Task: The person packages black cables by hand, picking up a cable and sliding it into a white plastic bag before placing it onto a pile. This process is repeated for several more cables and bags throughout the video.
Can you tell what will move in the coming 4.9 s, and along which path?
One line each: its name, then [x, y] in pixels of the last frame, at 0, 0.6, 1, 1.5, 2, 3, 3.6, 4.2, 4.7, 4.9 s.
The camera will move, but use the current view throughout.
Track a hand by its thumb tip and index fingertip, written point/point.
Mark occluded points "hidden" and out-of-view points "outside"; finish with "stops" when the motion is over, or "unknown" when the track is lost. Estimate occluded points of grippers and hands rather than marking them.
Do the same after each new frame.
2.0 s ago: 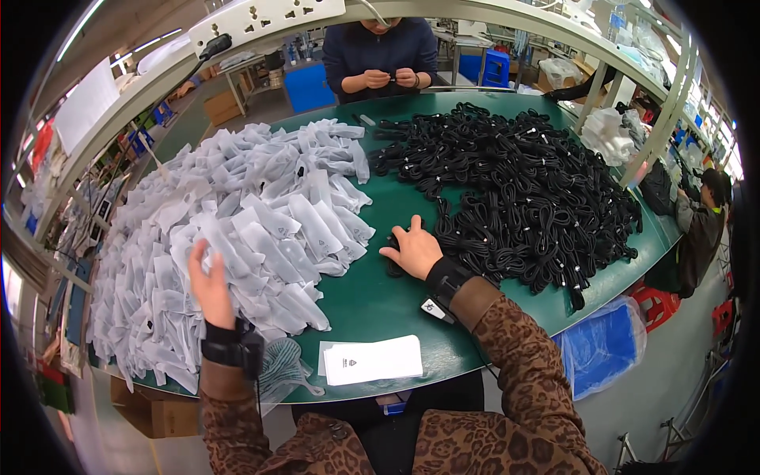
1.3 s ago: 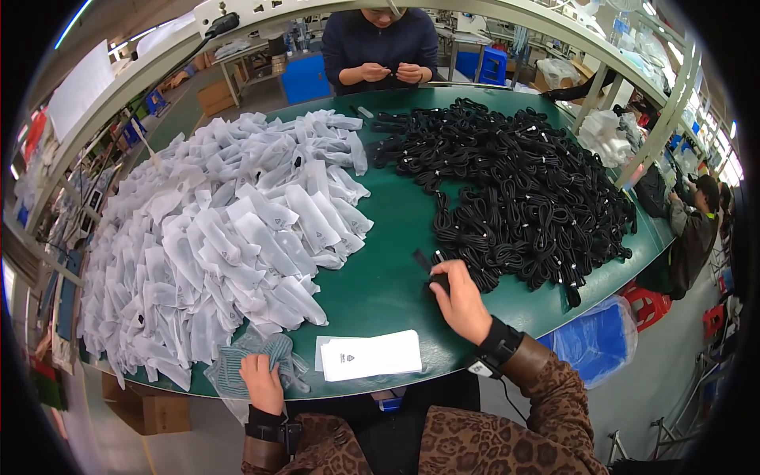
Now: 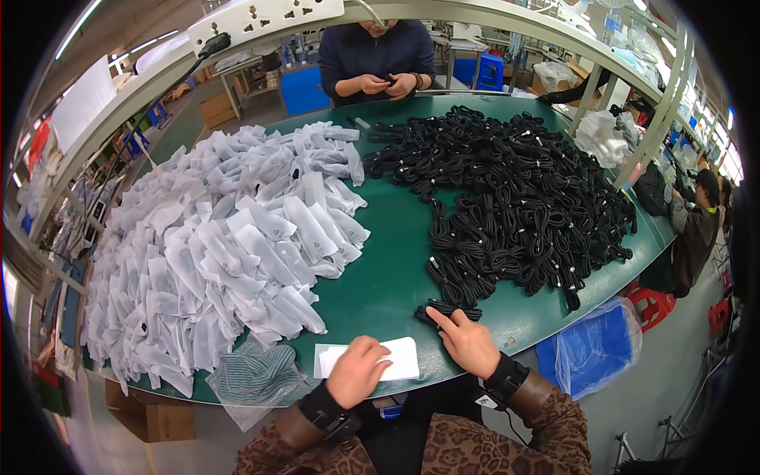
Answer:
coiled black cable: [430, 318] [435, 330] [433, 349] [437, 357] [408, 329] hidden hidden hidden hidden hidden
coiled black cable: hidden hidden [396, 233] [396, 233] [396, 233] [377, 236] [431, 331] [434, 345] [429, 353] [418, 345]
white plastic bag: [368, 360] [371, 353] [371, 360] [374, 340] [391, 345] [265, 256] stops
left hand: [386, 364]/[385, 353] [398, 350]/[395, 349] [393, 353]/[392, 350] [399, 352]/[400, 349] [380, 336]/[379, 332] [366, 341]/[364, 325] [408, 360]/[404, 356] [397, 350]/[392, 349] [401, 354]/[398, 349] [399, 344]/[395, 341]
right hand: [443, 334]/[432, 308] [443, 343]/[436, 317] [445, 357]/[433, 336] [438, 364]/[428, 345] [406, 347]/[405, 332] [386, 243]/[385, 230] [454, 332]/[448, 319] [454, 351]/[448, 333] [435, 352]/[430, 339] [432, 345]/[429, 329]

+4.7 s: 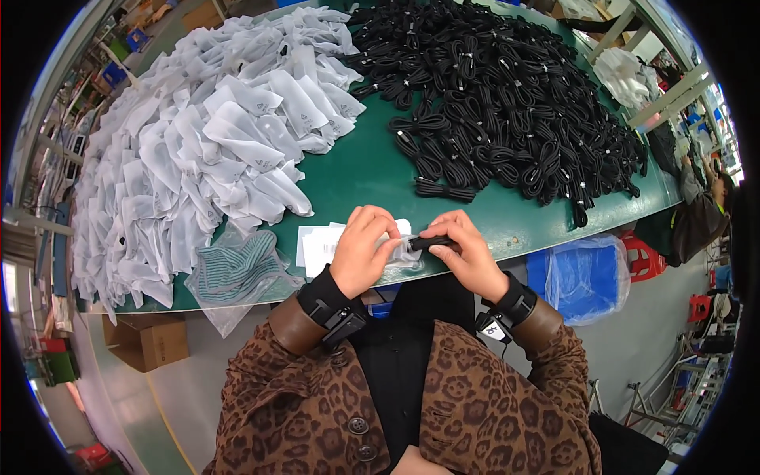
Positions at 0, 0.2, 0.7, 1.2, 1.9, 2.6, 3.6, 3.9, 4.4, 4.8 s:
coiled black cable: [445, 190] [445, 190] hidden hidden hidden [447, 210] [433, 247] [430, 250] [429, 256] [406, 241]
coiled black cable: [430, 242] [419, 230] [367, 192] hidden hidden hidden hidden hidden hidden hidden
white plastic bag: [362, 243] [358, 246] [366, 230] [377, 262] [364, 242] hidden [203, 214] stops
white plastic bag: hidden hidden hidden hidden hidden [362, 246] [362, 245] [361, 238] [367, 235] [391, 243]
left hand: [395, 244]/[393, 238] [394, 233]/[390, 228] [368, 191]/[370, 193] [381, 193]/[393, 189] [354, 177]/[378, 177] [234, 150]/[216, 134] [398, 248]/[395, 244] [395, 246]/[391, 242] [400, 249]/[400, 245] [399, 236]/[397, 231]
right hand: [433, 246]/[429, 230] [431, 236]/[429, 217] [410, 226]/[402, 196] [395, 219]/[391, 210] [384, 225]/[373, 205] [455, 207]/[456, 195] [442, 257]/[437, 238] [444, 256]/[428, 244] [433, 256]/[430, 242] [421, 245]/[421, 224]

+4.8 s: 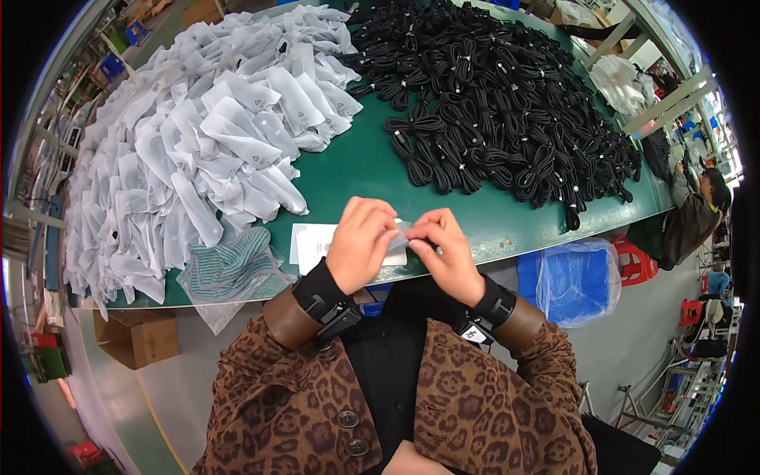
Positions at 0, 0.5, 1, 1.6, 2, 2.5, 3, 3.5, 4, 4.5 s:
coiled black cable: [398, 237] [317, 149] hidden hidden hidden hidden hidden hidden hidden hidden
coiled black cable: hidden [445, 179] [441, 189] [445, 202] [433, 235] [428, 238] [418, 254] [410, 228] hidden hidden
coiled black cable: hidden hidden [405, 160] [405, 160] [405, 160] [405, 160] [405, 160] [405, 160] [405, 160] [389, 176]
white plastic bag: [382, 240] [299, 168] [261, 137] [214, 140] stops
white plastic bag: hidden [352, 246] [352, 246] [349, 245] [352, 246] [353, 242] [367, 227] [383, 240] [303, 175] [270, 175]
left hand: [391, 234]/[389, 228] [294, 137]/[293, 138] [220, 118]/[224, 117] [396, 252]/[396, 238] [399, 246]/[392, 243] [386, 236]/[383, 233] [396, 249]/[396, 245] [386, 220]/[384, 218] [259, 146]/[267, 140] [280, 202]/[280, 154]
right hand: [412, 242]/[413, 221] [441, 190]/[446, 173] [450, 210]/[455, 194] [455, 217]/[461, 203] [444, 251]/[445, 229] [446, 254]/[436, 230] [437, 261]/[421, 242] [403, 246]/[411, 222] [400, 186]/[386, 165] [401, 180]/[388, 163]

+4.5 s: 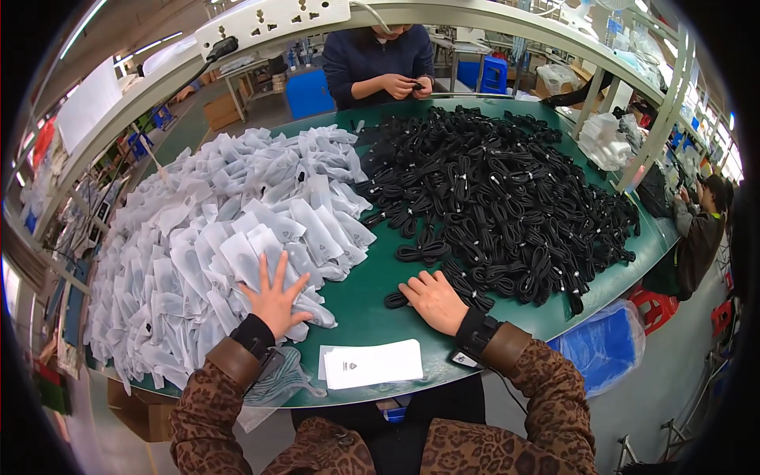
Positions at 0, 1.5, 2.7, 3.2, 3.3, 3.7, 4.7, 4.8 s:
coiled black cable: [404, 297] [437, 326] [436, 350] [432, 357] [428, 358] [431, 358] hidden hidden
coiled black cable: hidden [457, 288] [457, 288] [457, 288] [457, 288] [457, 288] [469, 299] [484, 299]
white plastic bag: [297, 297] [314, 288] stops
white plastic bag: [373, 363] [367, 360] [372, 360] [372, 357] [372, 354] [380, 348] [265, 249] [306, 272]
left hand: [307, 320]/[305, 278] [409, 367]/[402, 360] [404, 359]/[400, 357] [398, 357]/[398, 355] [399, 359]/[399, 356] [408, 367]/[408, 364] [251, 244]/[243, 224] [287, 276]/[271, 237]
right hand: [415, 299]/[402, 284] [448, 340]/[443, 311] [451, 358]/[438, 335] [452, 364]/[428, 351] [449, 364]/[428, 352] [434, 367]/[426, 352] [473, 307]/[475, 292] [475, 304]/[479, 290]

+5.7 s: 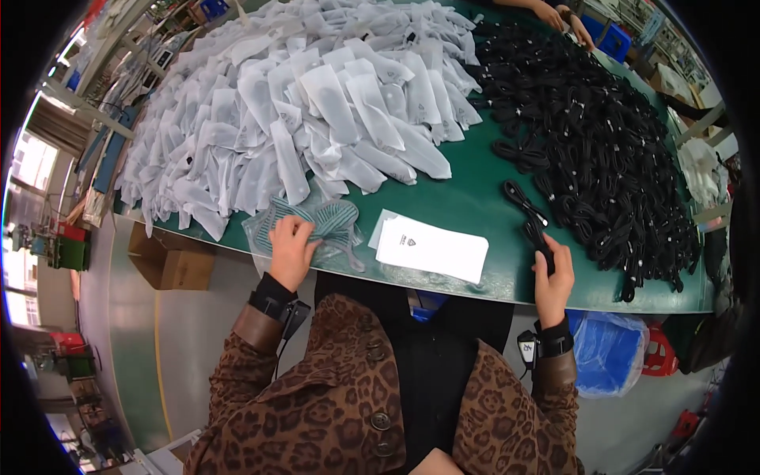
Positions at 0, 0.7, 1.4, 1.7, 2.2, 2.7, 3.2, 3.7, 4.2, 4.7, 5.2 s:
coiled black cable: [539, 245] [514, 257] [503, 270] [494, 270] [494, 267] [504, 231] [483, 227] [476, 227] hidden hidden hidden
coiled black cable: [524, 203] [524, 203] [524, 203] [524, 203] [524, 203] [524, 203] [524, 203] [524, 203] [526, 202] [512, 222] [508, 240]
white plastic bag: [432, 248] [427, 249] [430, 243] [433, 243] [442, 229] [460, 244] [466, 244] [460, 258] [399, 124] [443, 145] [443, 145]
left hand: [316, 243]/[310, 223] [468, 273]/[471, 261] [461, 255]/[462, 253] [456, 254]/[458, 252] [467, 254]/[470, 250] [477, 227]/[473, 225] [477, 195]/[485, 206] [476, 194]/[490, 204] [376, 98]/[383, 92] [467, 269]/[468, 258] [472, 266]/[469, 261]
right hand: [541, 256]/[546, 237] [517, 268]/[522, 249] [507, 282]/[509, 260] [502, 285]/[501, 264] [497, 271]/[498, 251] [499, 244]/[512, 215] [479, 254]/[493, 227] [485, 246]/[493, 232] [543, 212]/[547, 198] [524, 243]/[532, 232] [518, 255]/[523, 236]

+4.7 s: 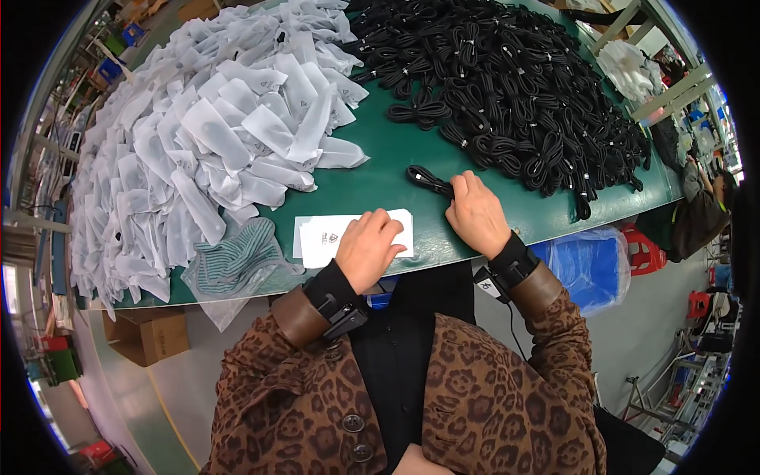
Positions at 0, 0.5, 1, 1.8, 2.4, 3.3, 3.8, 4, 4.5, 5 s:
coiled black cable: [432, 183] [432, 202] [434, 223] [427, 242] [426, 219] hidden hidden hidden hidden hidden
coiled black cable: [417, 113] [417, 113] [417, 113] [417, 113] [417, 113] [416, 146] [434, 220] [437, 234] [436, 244] hidden
white plastic bag: [355, 239] [357, 238] [360, 233] [364, 219] [384, 225] [270, 128] [276, 138] stops
white plastic bag: hidden hidden hidden hidden hidden [357, 238] [357, 238] [356, 238] [373, 220] [354, 173]
left hand: [400, 245]/[397, 235] [404, 240]/[398, 237] [395, 231]/[393, 231] [392, 232]/[392, 229] [398, 218]/[394, 214] [295, 160]/[286, 140] [400, 240]/[394, 234] [395, 235]/[392, 231] [404, 238]/[402, 234] [316, 151]/[324, 147]
right hand: [452, 199]/[456, 186] [448, 213]/[446, 194] [453, 240]/[448, 215] [444, 244]/[436, 230] [426, 233]/[426, 212] [432, 144]/[432, 133] [441, 231]/[444, 214] [445, 244]/[447, 224] [435, 237]/[432, 223] [472, 175]/[472, 149]

